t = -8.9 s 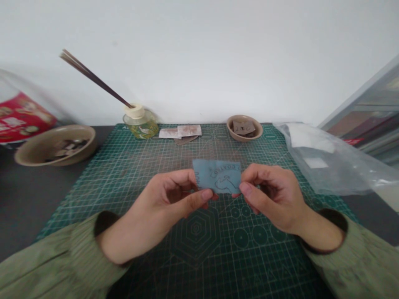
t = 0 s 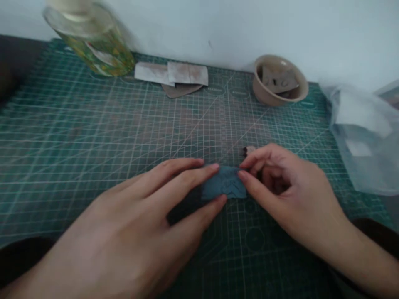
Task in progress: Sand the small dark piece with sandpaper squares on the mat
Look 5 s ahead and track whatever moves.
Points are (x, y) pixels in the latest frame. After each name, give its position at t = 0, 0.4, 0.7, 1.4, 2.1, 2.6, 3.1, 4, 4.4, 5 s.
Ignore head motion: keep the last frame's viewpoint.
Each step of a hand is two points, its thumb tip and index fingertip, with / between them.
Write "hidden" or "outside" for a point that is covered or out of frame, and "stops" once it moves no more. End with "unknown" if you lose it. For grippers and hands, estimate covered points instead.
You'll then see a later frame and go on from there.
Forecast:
blue-backed sandpaper square: (223, 182) (228, 187) (231, 191) (229, 186) (225, 183) (218, 181) (218, 176) (220, 191) (222, 191) (226, 181)
left hand: (189, 221)/(223, 200) (221, 211)/(214, 206) (222, 206)/(221, 218) (222, 200)/(222, 213) (221, 199)/(215, 211) (209, 203)/(225, 177) (201, 202)/(220, 189) unknown
right hand: (241, 176)/(242, 171) (244, 182)/(252, 172) (255, 185)/(259, 173) (260, 182)/(256, 167) (252, 186)/(259, 178) (233, 195)/(247, 190) (230, 199)/(242, 203) (237, 186)/(240, 183) (232, 192)/(238, 162) (252, 192)/(263, 156)

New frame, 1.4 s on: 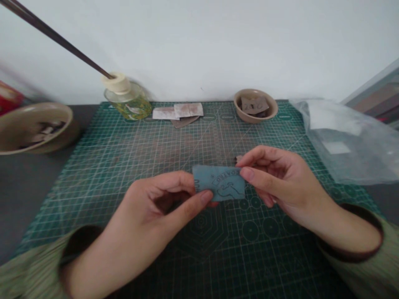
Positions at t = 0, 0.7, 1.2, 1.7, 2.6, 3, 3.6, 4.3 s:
blue-backed sandpaper square: (219, 183) (216, 181) (214, 183) (215, 180) (218, 192) (219, 191) (217, 179) (216, 181)
left hand: (216, 193)/(217, 203) (214, 191)/(212, 201) (208, 200)/(217, 178) (203, 200)/(216, 188) unknown
right hand: (237, 176)/(237, 168) (234, 180)/(240, 175) (226, 191)/(237, 187) (227, 198)/(236, 200) (230, 187)/(233, 184) (226, 191)/(228, 168) (235, 185)/(240, 160) (236, 189)/(244, 166)

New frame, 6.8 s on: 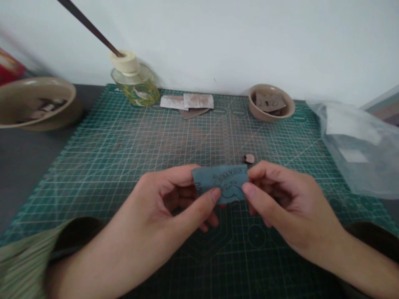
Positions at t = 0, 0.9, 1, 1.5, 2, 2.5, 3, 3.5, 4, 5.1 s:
blue-backed sandpaper square: (221, 184) (226, 180) (229, 178) (230, 177) (230, 177) (231, 179) (230, 178) (229, 179) stops
right hand: (238, 185)/(244, 195) (239, 195)/(253, 200) (241, 191)/(254, 197) (243, 187)/(254, 195) (245, 187)/(254, 196) (246, 188)/(256, 200) (248, 189)/(256, 201) (247, 188)/(256, 200) (246, 192)/(257, 202) (243, 194)/(254, 203)

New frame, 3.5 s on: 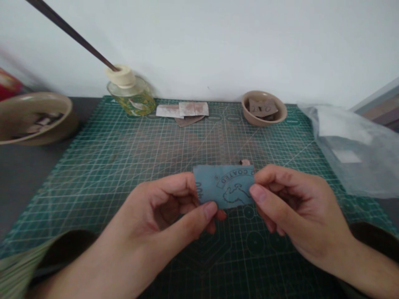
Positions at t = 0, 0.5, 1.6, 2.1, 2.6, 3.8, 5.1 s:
blue-backed sandpaper square: (224, 186) (224, 186) (223, 189) (222, 181) (229, 204) (221, 177) (218, 176)
small dark piece: (245, 162) (245, 162) (245, 162) (245, 162) (246, 161) (227, 174) (221, 169)
left hand: (224, 207)/(224, 211) (223, 207)/(217, 217) (221, 205)/(225, 213) (218, 196)/(214, 210) (216, 218)/(223, 194) (220, 191)/(223, 172) (218, 186)/(219, 176)
right hand: (241, 194)/(251, 206) (240, 198)/(251, 208) (237, 201)/(249, 210) (257, 167)/(251, 177) (245, 165)/(245, 160) (229, 182)/(231, 173) (225, 173)/(226, 168)

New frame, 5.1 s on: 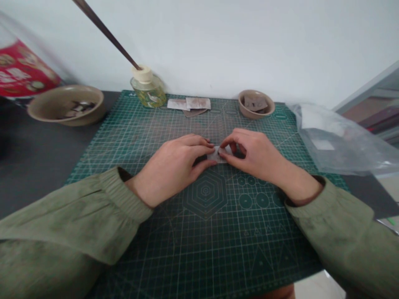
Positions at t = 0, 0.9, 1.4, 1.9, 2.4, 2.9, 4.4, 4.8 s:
small dark piece: (219, 151) (216, 154) (218, 153) (221, 153) (218, 156) (215, 153) (218, 152) (228, 138)
right hand: (223, 153)/(223, 150) (220, 159)/(219, 155) (221, 156)/(221, 152) (224, 158)/(223, 153) (222, 160)/(221, 155) (220, 160)/(218, 154) (221, 158)/(220, 152) (230, 143)/(231, 140)

